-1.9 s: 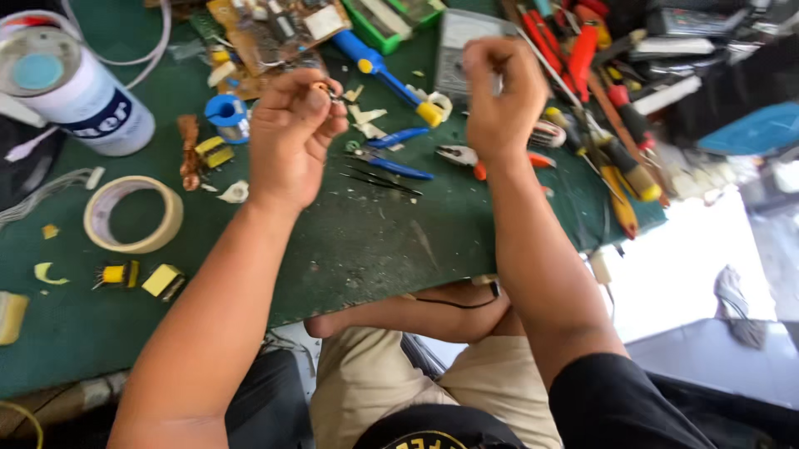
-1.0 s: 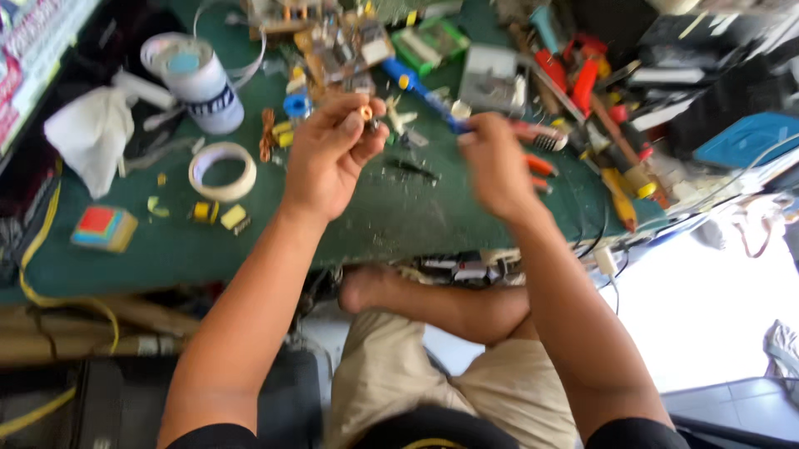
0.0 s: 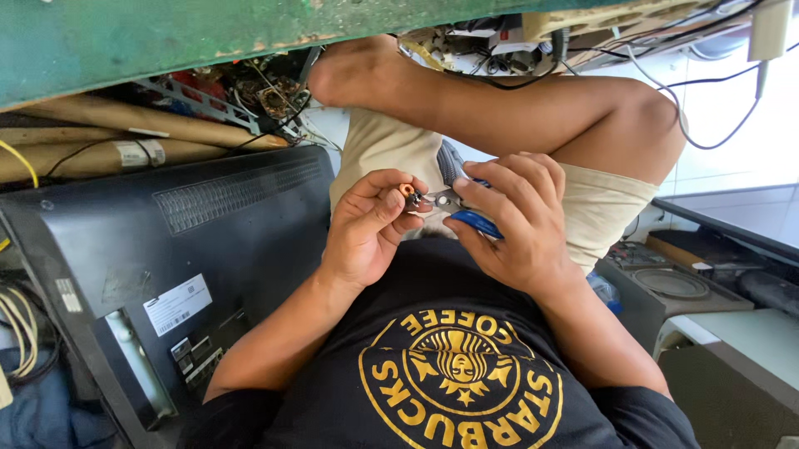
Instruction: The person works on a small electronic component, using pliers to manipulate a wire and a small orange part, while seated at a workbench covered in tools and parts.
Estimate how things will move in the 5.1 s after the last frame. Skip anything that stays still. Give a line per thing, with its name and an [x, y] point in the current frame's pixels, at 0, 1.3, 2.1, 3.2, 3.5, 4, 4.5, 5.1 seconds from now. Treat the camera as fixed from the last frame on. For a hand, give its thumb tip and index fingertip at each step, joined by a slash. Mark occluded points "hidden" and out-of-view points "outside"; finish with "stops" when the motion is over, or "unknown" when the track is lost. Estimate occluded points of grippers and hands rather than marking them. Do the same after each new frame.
small orange ring coil component: [408, 195] [408, 210] [410, 193] [413, 202] [400, 185] [431, 209] [433, 202] [432, 198]
blue-handled cutting pliers: [467, 211] [441, 238] [452, 217] [442, 238] [453, 243] [468, 199] [476, 188] [489, 194]
left hand: [398, 197]/[408, 179] [399, 209]/[406, 200] [410, 208]/[387, 177] [403, 203]/[409, 192] [390, 188]/[397, 178] [423, 211]/[425, 198] [423, 199]/[428, 187] [409, 192]/[420, 164]
right hand: [451, 217]/[455, 180] [454, 226]/[446, 236] [437, 225]/[441, 193] [457, 217]/[450, 227] [461, 211]/[446, 226] [436, 213]/[450, 181] [445, 205]/[452, 176] [442, 200]/[465, 174]

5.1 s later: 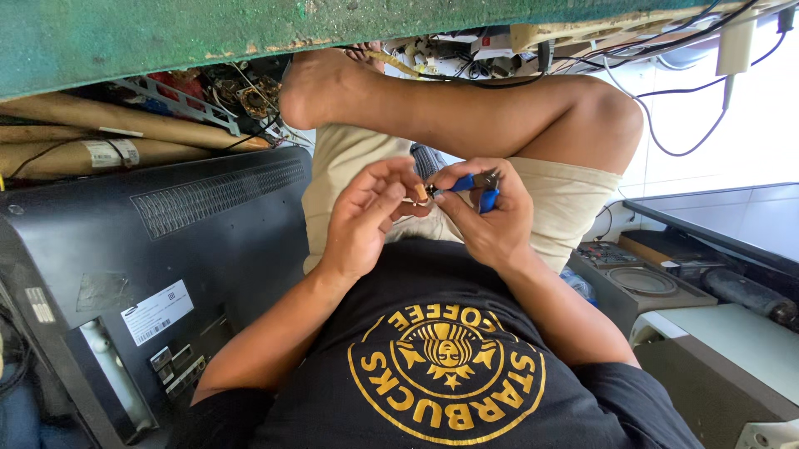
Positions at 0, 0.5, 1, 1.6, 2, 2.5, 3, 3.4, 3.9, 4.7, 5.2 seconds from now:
small orange ring coil component: [422, 192] [402, 184] [396, 183] [404, 176] [401, 176] [398, 174] [404, 174] [408, 175] [408, 183] [401, 185] [403, 192]
blue-handled cutting pliers: [478, 186] [467, 194] [444, 205] [440, 204] [441, 201] [435, 197] [451, 198] [448, 198] [444, 202] stops
left hand: [400, 187]/[410, 160] [403, 195]/[406, 165] [395, 194]/[401, 164] [406, 201]/[387, 166] [409, 192]/[409, 198] [403, 187]/[396, 177] [395, 188]/[397, 176] [399, 187]/[399, 174] [392, 189]/[395, 205] [402, 190]/[408, 163] [401, 187]/[410, 169]
right hand: [431, 194]/[454, 169] [430, 212]/[445, 170] [428, 213]/[430, 174] [423, 210]/[429, 180] [423, 207]/[426, 189] [420, 204]/[420, 188] [434, 208]/[439, 178] [427, 207]/[433, 177] [425, 211]/[427, 188] [419, 211]/[418, 186] [421, 214]/[424, 190]

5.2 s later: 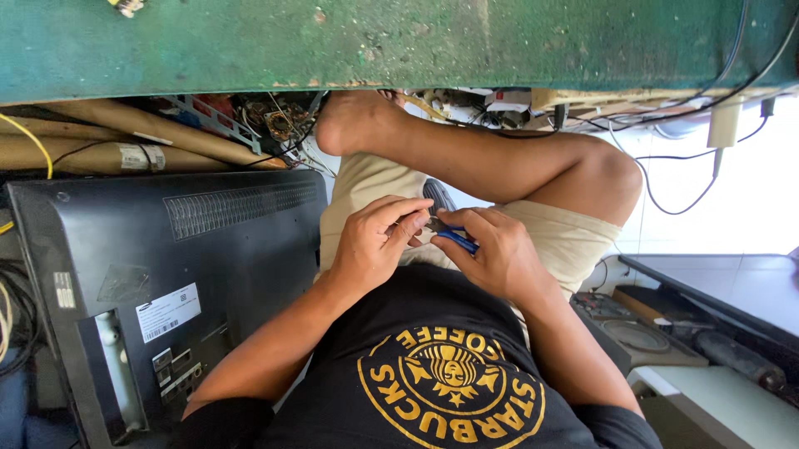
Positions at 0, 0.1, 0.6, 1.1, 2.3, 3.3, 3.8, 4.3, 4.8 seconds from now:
small orange ring coil component: [422, 218] [426, 218] [446, 219] [464, 220] [445, 225] [438, 222] [429, 217] [426, 214] [409, 167]
blue-handled cutting pliers: [453, 234] [452, 234] [456, 250] [495, 222] [473, 233] [484, 228] [461, 233] [460, 228] [456, 142]
left hand: [421, 214]/[430, 199] [421, 214]/[429, 200] [432, 248]/[434, 229] [362, 193]/[361, 178] [443, 239]/[440, 215] [439, 222]/[435, 220] [432, 217]/[430, 217] [432, 213]/[426, 214] [412, 174]/[399, 162]
right hand: [436, 240]/[440, 219] [433, 241]/[435, 220] [426, 266]/[433, 230] [464, 230]/[479, 207] [439, 235]/[460, 211] [458, 241]/[467, 203] [446, 240]/[443, 213] [440, 231]/[439, 207] [439, 151]/[439, 147]

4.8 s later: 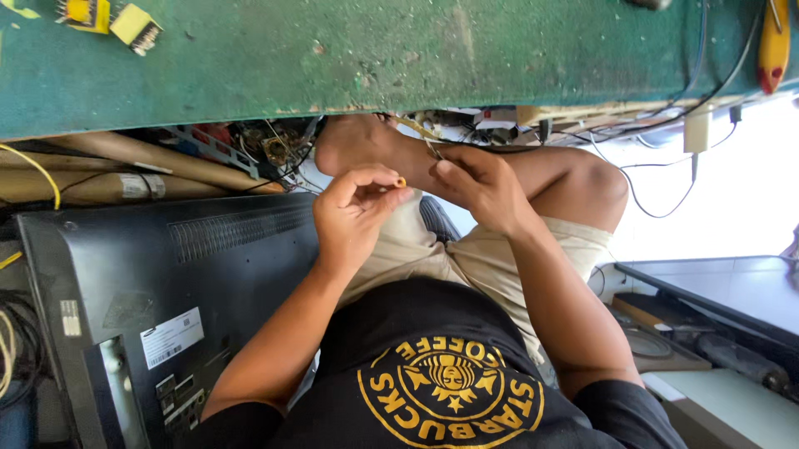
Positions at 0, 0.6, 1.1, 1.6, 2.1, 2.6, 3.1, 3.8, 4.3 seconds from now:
small orange ring coil component: [401, 183] [410, 203] [421, 219] [416, 285] [421, 313] [424, 375] [312, 398] [303, 40] hidden
blue-handled cutting pliers: [444, 158] [500, 66] [512, 50] stops
left hand: [404, 190]/[392, 179] [413, 217]/[400, 198] [425, 236]/[411, 220] [416, 285]/[405, 279] [421, 294]/[409, 283] [413, 397]/[415, 365] [317, 407]/[326, 382] [311, 41]/[300, 25] [289, 52]/[277, 27]
right hand: [429, 167]/[429, 164] [468, 66]/[495, 33] [436, 234]/[433, 218] [427, 316]/[419, 297] [426, 347]/[432, 327] outside/[442, 424] [416, 282]/[419, 269] [420, 224]/[442, 231] [432, 202]/[440, 203]

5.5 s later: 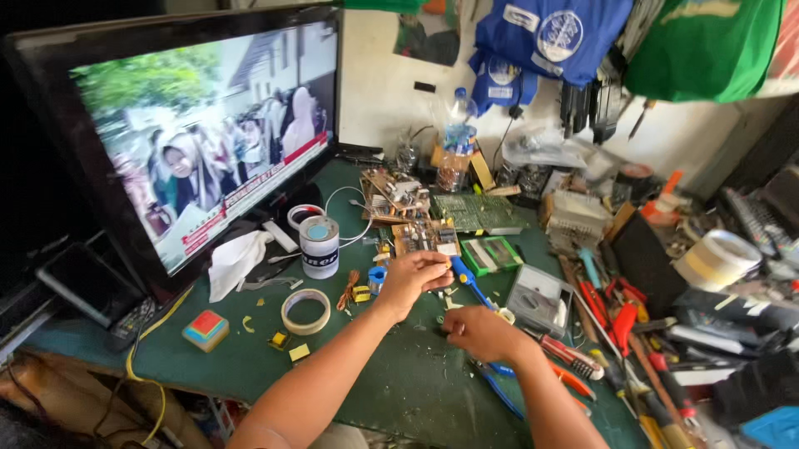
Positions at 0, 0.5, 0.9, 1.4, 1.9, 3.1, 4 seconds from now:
small orange ring coil component: [447, 264] [438, 274] [452, 283] [456, 290] [456, 292] [458, 285] [464, 294]
black tweezers: [444, 331] [495, 313] [518, 291] [503, 291] [502, 291] [494, 308] [499, 298]
left hand: [444, 262]/[444, 253] [435, 277]/[436, 267] [447, 287]/[450, 276] [451, 292]/[455, 284] [452, 294]/[455, 285] [462, 292]/[456, 277] [464, 295]/[461, 282]
right hand: [450, 333]/[449, 325] [492, 307]/[484, 291] [503, 297]/[501, 285] [491, 290]/[494, 286] [488, 289]/[493, 287] [474, 300]/[484, 298] [473, 296]/[475, 294]

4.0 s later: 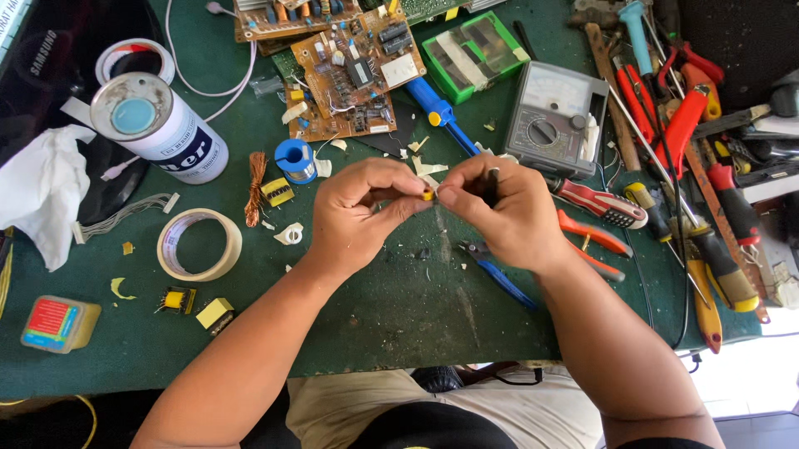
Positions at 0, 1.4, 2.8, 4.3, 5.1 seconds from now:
small orange ring coil component: [427, 195] [417, 180] [429, 190] [431, 192] [434, 201]
black tweezers: [491, 185] [501, 175] [506, 166] [462, 188] [497, 195]
left hand: [427, 200]/[416, 178] [419, 191]/[414, 150] [430, 198]/[425, 189] [429, 193]/[415, 174] [430, 207]/[421, 186]
right hand: [443, 192]/[447, 186] [456, 185]/[457, 168] [462, 170]/[462, 161] [453, 205]/[453, 208] [452, 217]/[456, 213]

